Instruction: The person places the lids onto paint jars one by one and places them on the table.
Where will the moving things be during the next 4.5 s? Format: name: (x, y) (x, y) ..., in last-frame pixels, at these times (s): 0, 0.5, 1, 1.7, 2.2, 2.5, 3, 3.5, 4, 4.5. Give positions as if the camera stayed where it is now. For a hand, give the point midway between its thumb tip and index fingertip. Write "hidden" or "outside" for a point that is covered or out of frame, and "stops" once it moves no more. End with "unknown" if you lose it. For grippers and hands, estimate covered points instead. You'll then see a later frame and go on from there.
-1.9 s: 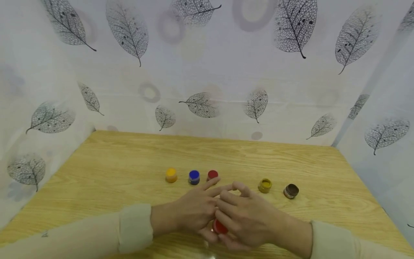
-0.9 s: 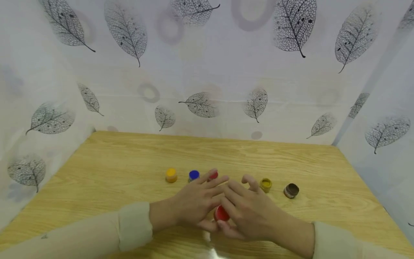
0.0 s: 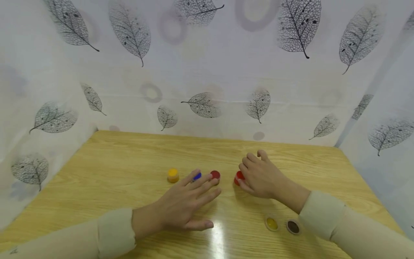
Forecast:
ochre paint jar: (268, 186) (268, 186) (268, 186) (268, 186) (268, 186) (268, 186) (268, 184) (251, 173) (220, 182) (219, 198)
ochre paint jar lid: (272, 224) (272, 224) (272, 224) (272, 224) hidden hidden hidden hidden (255, 198) (249, 190)
left hand: (217, 207) (218, 207) (235, 202) (258, 183) (266, 186) (272, 186) (275, 184) (258, 173) (229, 178) (227, 196)
right hand: (242, 176) (241, 177) (269, 180) (270, 222) (269, 229) (269, 227) (267, 229) (265, 224) (254, 200) (247, 193)

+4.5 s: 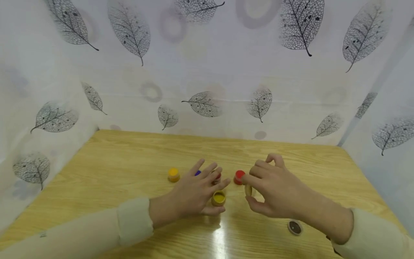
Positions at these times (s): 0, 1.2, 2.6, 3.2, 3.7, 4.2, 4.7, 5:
ochre paint jar: (219, 199) (222, 204) (226, 204) (225, 219) (223, 212) (221, 209) (224, 219) (224, 220)
ochre paint jar lid: (249, 191) (224, 204) (228, 202) (226, 219) (223, 210) (221, 207) (224, 218) (224, 220)
left hand: (227, 195) (235, 200) (234, 203) (233, 218) (233, 210) (230, 207) (232, 219) (231, 221)
right hand: (247, 193) (229, 211) (229, 205) (227, 222) (224, 213) (223, 209) (225, 217) (226, 221)

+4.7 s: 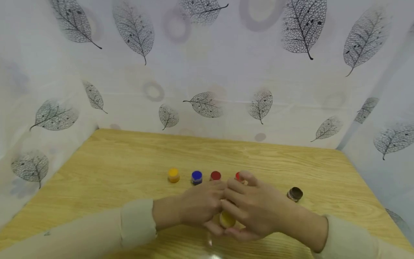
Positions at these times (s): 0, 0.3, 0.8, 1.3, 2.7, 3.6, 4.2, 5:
ochre paint jar: (226, 220) (226, 221) (224, 216) (223, 215) (252, 187) (261, 180) stops
ochre paint jar lid: (228, 219) (228, 220) (224, 214) (223, 213) (253, 185) (262, 177) stops
left hand: (235, 219) (233, 222) (232, 215) (229, 216) (222, 200) (198, 200) stops
right hand: (228, 218) (230, 222) (225, 214) (223, 215) (255, 188) (264, 181) (292, 187) (293, 194)

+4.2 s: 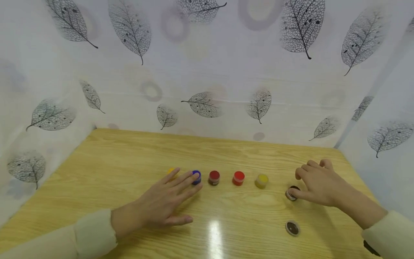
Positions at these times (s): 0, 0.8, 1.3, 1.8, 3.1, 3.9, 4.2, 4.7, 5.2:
dark brown paint jar: (292, 193) (294, 193) (267, 199) (231, 206) (222, 211) (222, 211) (222, 211) (221, 211) (215, 214)
dark brown paint jar lid: (292, 228) (292, 228) (292, 228) (292, 228) (292, 228) (292, 228) (292, 228) (293, 228) (280, 220)
left hand: (197, 202) (195, 201) (195, 202) (192, 202) (206, 211) (225, 208) (230, 205) (233, 209) (228, 212)
right hand: (292, 187) (293, 194) (269, 201) (235, 208) (246, 199) (286, 220) (287, 222) (289, 230) (277, 222)

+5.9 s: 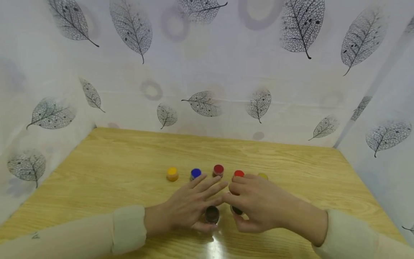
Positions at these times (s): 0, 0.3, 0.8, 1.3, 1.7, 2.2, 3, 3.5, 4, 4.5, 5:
dark brown paint jar: (212, 215) (215, 216) (217, 218) (217, 215) (217, 215) (217, 216) (216, 224) (218, 219) (217, 217) (218, 231) (219, 217)
dark brown paint jar lid: (237, 209) (232, 208) (220, 212) (220, 212) (219, 213) (219, 213) (218, 223) (219, 217) (219, 216) (219, 230) (221, 215)
left hand: (224, 211) (227, 213) (231, 214) (229, 212) (229, 212) (228, 210) (229, 217) (229, 214) (228, 214) (228, 229) (230, 212)
right hand: (232, 211) (225, 211) (218, 213) (221, 220) (220, 220) (221, 221) (218, 223) (219, 219) (219, 217) (217, 226) (219, 215)

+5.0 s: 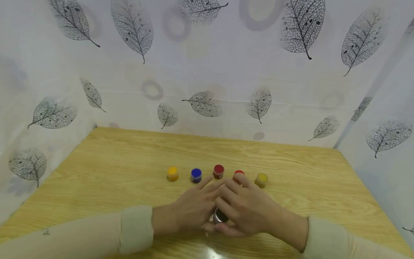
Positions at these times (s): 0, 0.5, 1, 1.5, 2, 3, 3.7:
dark brown paint jar: (219, 217) (219, 210) (216, 219) (218, 215) (219, 214) (218, 215) (220, 207)
dark brown paint jar lid: (221, 215) (221, 209) (218, 217) (219, 214) (220, 212) (220, 215) (221, 206)
left hand: (230, 212) (230, 205) (230, 214) (227, 212) (229, 211) (230, 212) (232, 203)

